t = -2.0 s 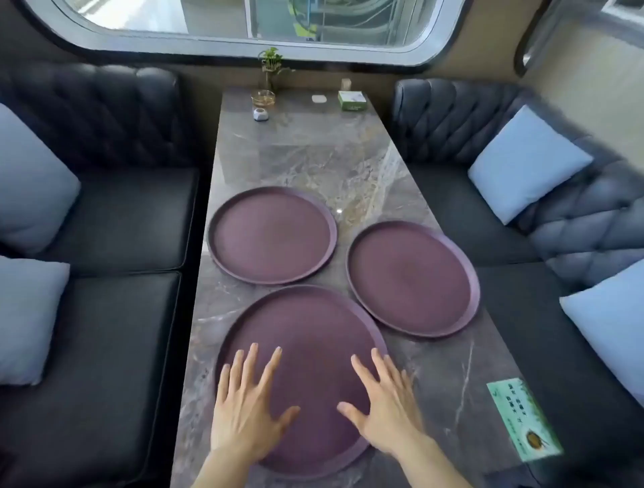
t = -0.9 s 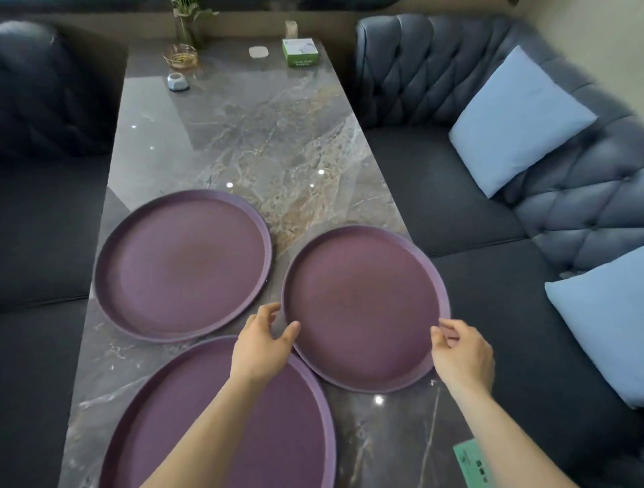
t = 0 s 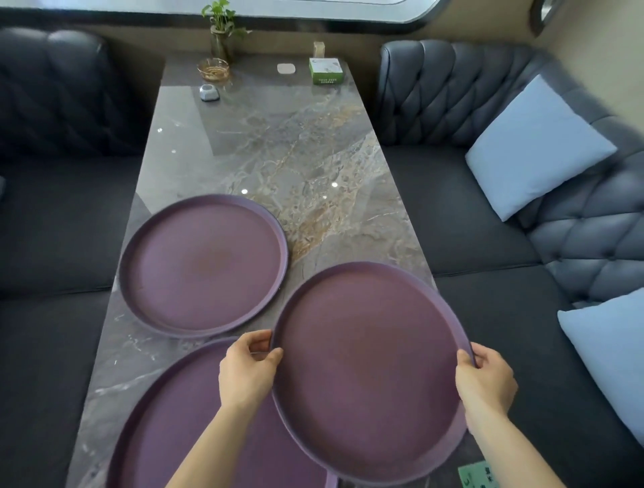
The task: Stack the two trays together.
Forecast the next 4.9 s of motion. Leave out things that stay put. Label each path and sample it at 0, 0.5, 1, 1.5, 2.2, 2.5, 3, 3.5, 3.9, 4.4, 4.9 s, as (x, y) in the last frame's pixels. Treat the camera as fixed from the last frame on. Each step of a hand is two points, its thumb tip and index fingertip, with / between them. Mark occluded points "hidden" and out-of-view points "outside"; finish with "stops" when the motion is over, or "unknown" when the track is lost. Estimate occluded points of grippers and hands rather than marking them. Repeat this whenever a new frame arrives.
round purple tray: (371, 370) (266, 433) (257, 435) (264, 435) (276, 432) (282, 429) (278, 435) (278, 435) (278, 435) (278, 435) hidden
round purple tray: (203, 266) (203, 266) (203, 266) (203, 266) (203, 266) (203, 266) (203, 266) (201, 267) (200, 260) (196, 330) (213, 464)
left hand: (278, 351)/(272, 335) (120, 464)/(115, 440) (93, 484)/(98, 456) (90, 487)/(99, 461) (91, 487)/(101, 464) outside/(99, 464) (107, 382)/(97, 371) (133, 289)/(104, 284) (105, 307)/(107, 276) (61, 374)/(69, 331) (89, 482)/(88, 458)
right hand: (464, 353)/(469, 347) (353, 437)/(350, 423) (333, 445)/(329, 428) (335, 447)/(335, 422) (336, 456)/(327, 451) (334, 453)/(329, 437) (309, 337)/(313, 339) (264, 248)/(289, 231) (276, 247)/(295, 233) (303, 307)/(308, 293) (331, 449)/(329, 439)

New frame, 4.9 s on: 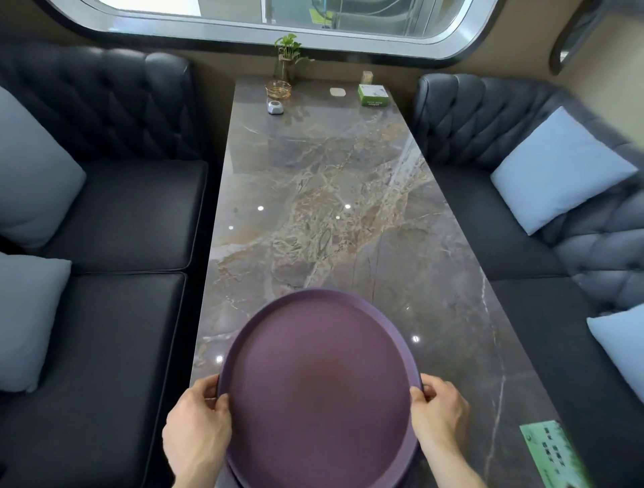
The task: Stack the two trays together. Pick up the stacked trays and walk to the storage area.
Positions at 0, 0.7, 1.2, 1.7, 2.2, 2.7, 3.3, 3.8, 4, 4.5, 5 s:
round purple tray: (320, 394) (324, 412) (323, 414) (321, 405) (310, 276) (397, 132) hidden hidden hidden hidden hidden
left hand: (226, 395)/(224, 377) (227, 408)/(228, 387) (228, 411)/(225, 394) (230, 401)/(217, 393) (175, 259)/(165, 245) (171, 67)/outside outside unknown
right hand: (418, 391)/(416, 383) (419, 414)/(420, 404) (419, 412)/(419, 404) (410, 391)/(420, 384) (437, 246)/(440, 253) outside unknown

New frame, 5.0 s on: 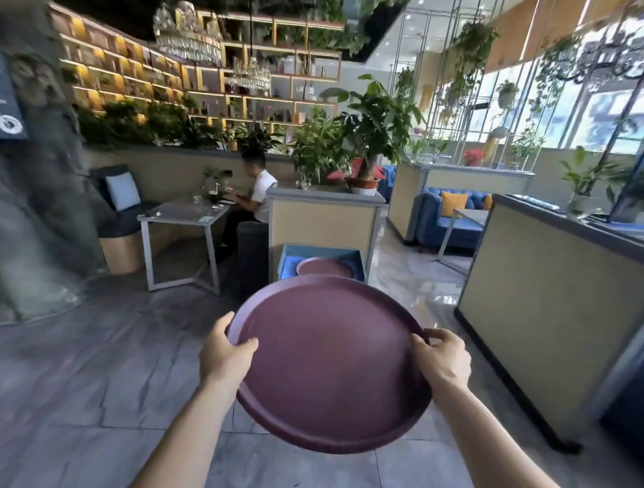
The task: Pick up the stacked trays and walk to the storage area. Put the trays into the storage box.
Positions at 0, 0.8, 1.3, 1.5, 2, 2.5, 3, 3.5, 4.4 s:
round purple tray: (329, 362) (339, 296) (323, 257) (323, 253) (329, 247) (327, 265) (326, 269) stops
left hand: (254, 339)/(231, 311) (294, 282)/(280, 268) (291, 248)/(281, 238) (293, 243)/(285, 234) (306, 242)/(298, 240) (306, 264)/(300, 262) stops
right hand: (416, 336)/(423, 331) (391, 280)/(396, 279) (363, 247)/(367, 248) (360, 244)/(363, 245) (357, 242)/(359, 244) (354, 263)/(356, 262) (355, 267)/(354, 266) stops

